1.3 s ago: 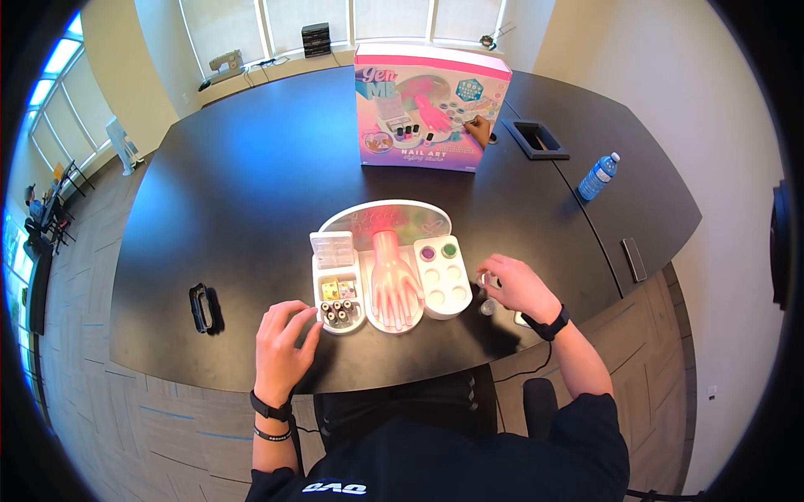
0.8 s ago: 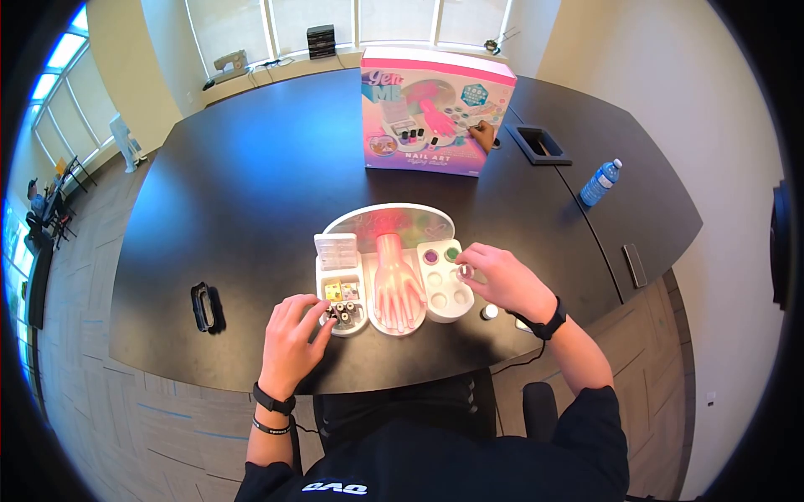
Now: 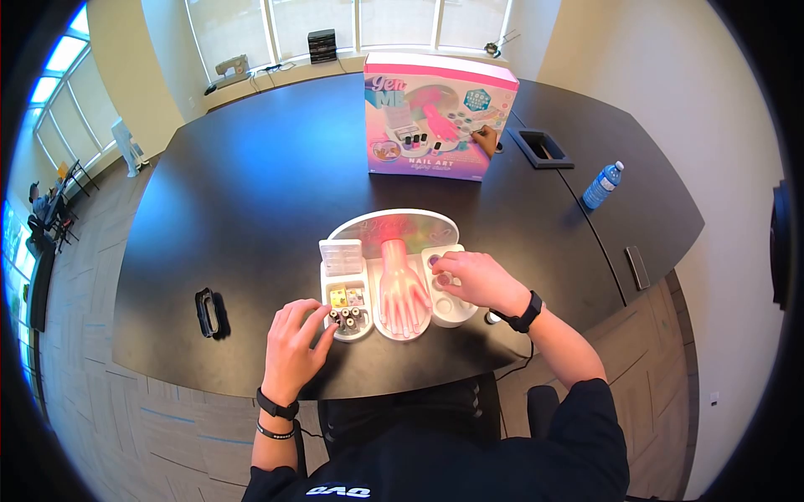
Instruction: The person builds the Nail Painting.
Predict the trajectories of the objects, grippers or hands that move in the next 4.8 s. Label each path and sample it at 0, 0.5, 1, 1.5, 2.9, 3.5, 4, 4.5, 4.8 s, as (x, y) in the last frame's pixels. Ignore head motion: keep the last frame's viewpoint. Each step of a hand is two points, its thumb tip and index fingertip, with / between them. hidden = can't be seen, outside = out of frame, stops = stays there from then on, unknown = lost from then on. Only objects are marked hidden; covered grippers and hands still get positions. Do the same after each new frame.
teal glitter pot: hidden hidden hidden (510, 282) (482, 272) (463, 277) stops
right hand: (442, 281)/(439, 272) (440, 284)/(439, 276) (470, 281)/(466, 266) (508, 289)/(505, 273) (485, 280)/(483, 265) (465, 286)/(462, 269) (465, 287)/(463, 270) (466, 287)/(463, 270) (477, 293)/(477, 275)

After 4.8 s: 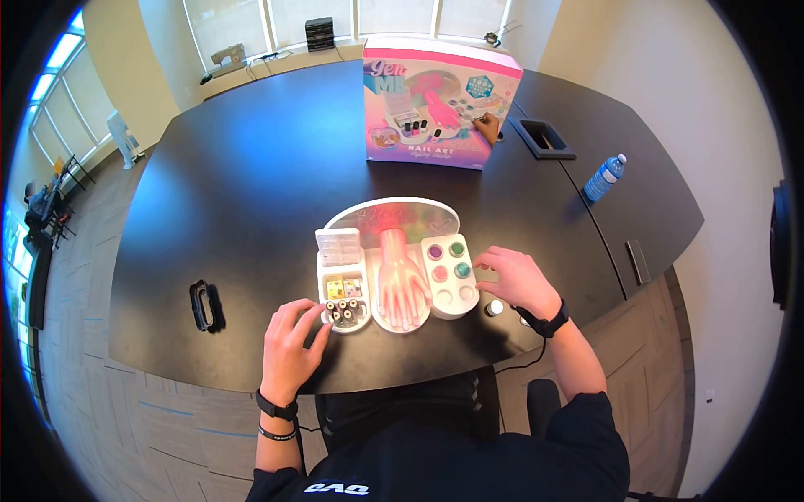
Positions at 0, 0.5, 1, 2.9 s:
silvery white glitter pot: (494, 307) (494, 308) (497, 303) (444, 297)
right hand: (478, 285)/(478, 266) (492, 312)/(495, 294) (495, 307)/(497, 295) (446, 302)/(441, 290)

